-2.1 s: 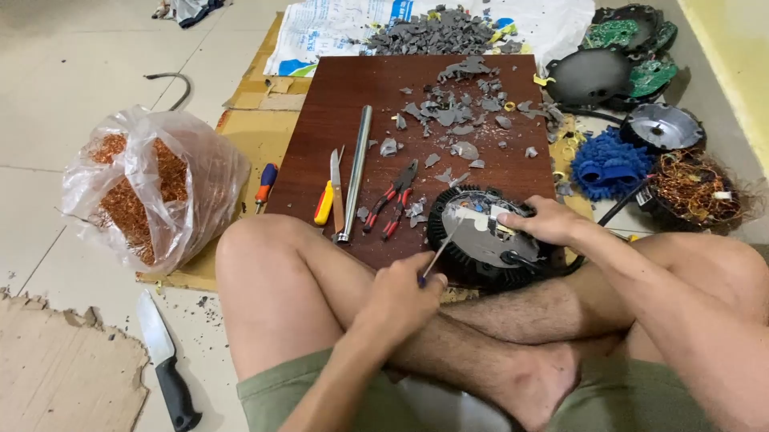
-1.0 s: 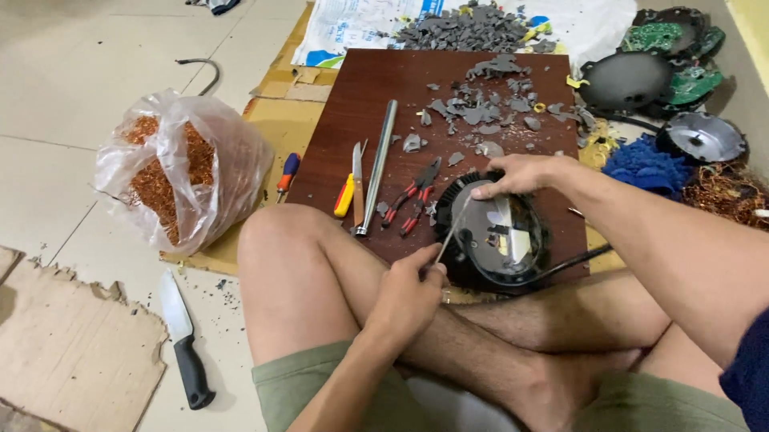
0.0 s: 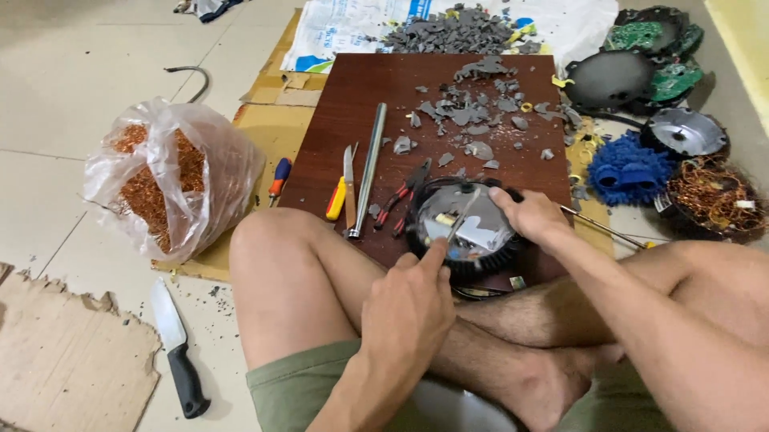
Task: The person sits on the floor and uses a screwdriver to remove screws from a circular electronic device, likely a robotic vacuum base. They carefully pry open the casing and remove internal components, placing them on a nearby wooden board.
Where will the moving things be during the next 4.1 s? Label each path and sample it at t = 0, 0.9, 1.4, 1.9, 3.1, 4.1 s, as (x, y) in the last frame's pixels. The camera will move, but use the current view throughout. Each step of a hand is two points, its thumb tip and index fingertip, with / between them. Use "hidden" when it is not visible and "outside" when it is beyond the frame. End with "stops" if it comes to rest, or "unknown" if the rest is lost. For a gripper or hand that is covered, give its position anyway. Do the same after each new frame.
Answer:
round black finned electronic device: (465, 226) (481, 224) (481, 221) (478, 225) (473, 212) (473, 212)
thin blue-handled screwdriver: (452, 233) (469, 229) (472, 237) (476, 244) (405, 257) (388, 195)
yellow and red screwdriver: (628, 240) (628, 240) (628, 240) (628, 240) (628, 240) (587, 213)
left hand: (442, 276)/(441, 238) (471, 270)/(475, 273) (496, 263)/(498, 264) (452, 262)/(468, 249) (396, 273)/(403, 255) (393, 234)/(389, 223)
right hand: (496, 191)/(513, 209) (519, 197)/(542, 200) (528, 199)/(542, 206) (507, 208)/(520, 186) (539, 183)/(560, 170) (574, 219)/(587, 203)

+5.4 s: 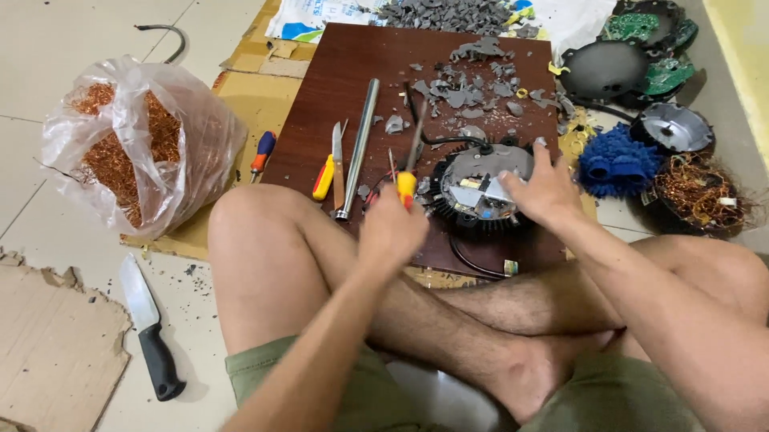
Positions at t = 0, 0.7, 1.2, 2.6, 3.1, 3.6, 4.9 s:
yellow and red screwdriver: (408, 174) (347, 164) (369, 179) stops
yellow and red screwdriver: (328, 164) (328, 164) (330, 166) (469, 241) (468, 242) (468, 241) (475, 253)
left hand: (413, 205)/(403, 200) (360, 192)/(333, 182) (335, 189)/(303, 185) (447, 243)/(444, 240) (448, 245)/(446, 242) (448, 244)/(443, 241) (457, 242)/(461, 260)

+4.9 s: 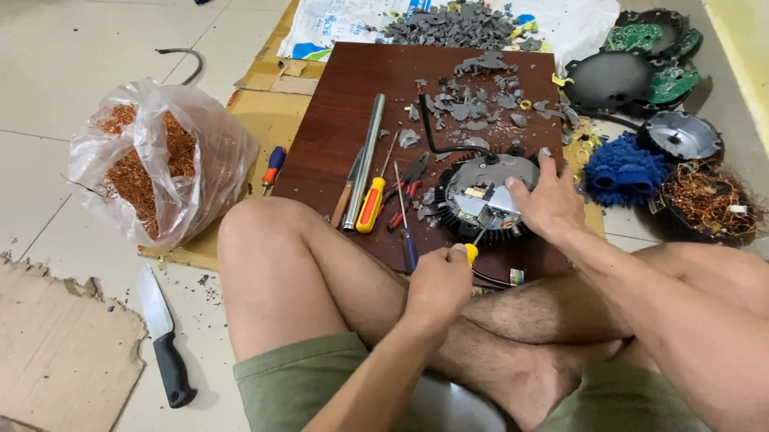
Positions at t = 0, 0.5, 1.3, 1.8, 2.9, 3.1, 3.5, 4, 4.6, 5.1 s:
yellow and red screwdriver: (469, 252) (465, 249) (465, 258) (453, 256) (454, 259) (459, 253) (453, 255) (468, 258) (465, 258) (461, 256)
left hand: (460, 246)/(464, 265) (471, 266)/(449, 249) (465, 260)/(465, 278) (459, 269)/(440, 267) (454, 266)/(441, 264) (456, 256)/(448, 274) (456, 263)/(439, 255) (464, 237)/(476, 263) (453, 246)/(470, 263) (453, 245)/(453, 259)

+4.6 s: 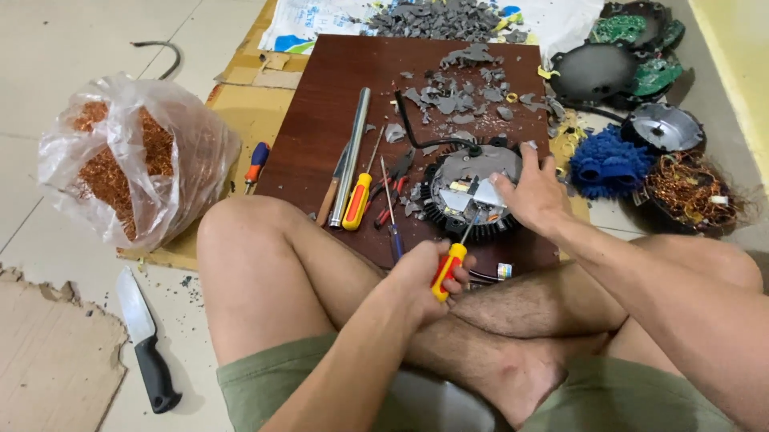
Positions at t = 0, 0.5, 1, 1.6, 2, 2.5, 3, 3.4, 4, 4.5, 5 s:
yellow and red screwdriver: (457, 253) (453, 251) (451, 248) (450, 248) (457, 250) (456, 252) (454, 251) (451, 251) (458, 255) (454, 245) (441, 251)
left hand: (445, 242)/(462, 258) (445, 240)/(445, 254) (441, 242)/(448, 263) (459, 255)/(429, 250) (442, 244)/(461, 255) (444, 246)/(455, 256) (444, 242)/(450, 256) (440, 240)/(433, 261) (458, 246)/(460, 263) (452, 249)/(443, 263) (445, 263)/(430, 268)

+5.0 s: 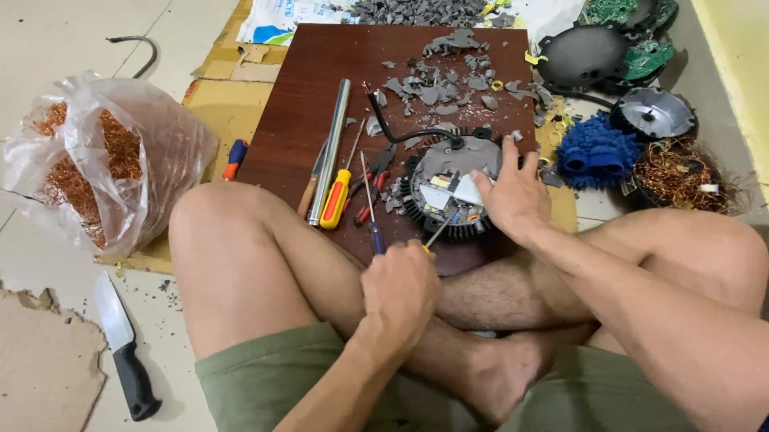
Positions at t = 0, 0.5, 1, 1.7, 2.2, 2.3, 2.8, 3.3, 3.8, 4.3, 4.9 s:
yellow and red screwdriver: (425, 250) (428, 244) (429, 246) (443, 250) (429, 241) (433, 242) (412, 234) (416, 233) (424, 230) (423, 241) (428, 242)
left hand: (430, 262)/(415, 266) (433, 258)/(415, 254) (433, 254)/(413, 249) (437, 231)/(444, 251) (433, 246)/(412, 256) (436, 242)/(433, 259) (414, 234)/(409, 240) (416, 234)/(413, 240) (421, 235)/(422, 246) (416, 255)/(406, 238) (424, 254)/(412, 235)
right hand: (477, 172)/(508, 140) (483, 176)/(510, 144) (478, 176)/(506, 145) (484, 174)/(513, 142) (483, 174)/(512, 139) (482, 173)/(511, 141) (446, 279)/(459, 275) (391, 283)/(429, 281) (387, 294)/(413, 284) (501, 183)/(508, 186) (484, 175)/(523, 149)

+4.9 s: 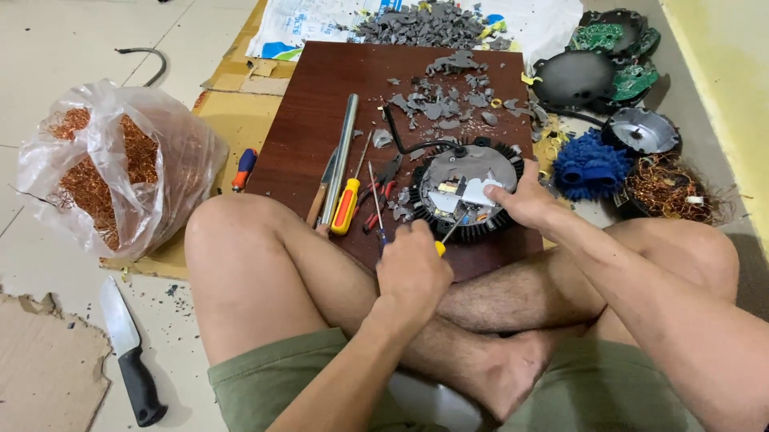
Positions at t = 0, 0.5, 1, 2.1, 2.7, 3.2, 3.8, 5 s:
yellow and red screwdriver: (437, 248) (435, 247) (438, 240) (403, 211) (408, 203) (414, 208) (418, 200) (408, 206)
left hand: (433, 260)/(421, 242) (437, 257)/(416, 246) (436, 233)/(416, 250) (405, 214)/(402, 211) (408, 210)/(413, 200) (415, 210)/(411, 206) (414, 201)/(409, 199) (410, 211)/(409, 203)

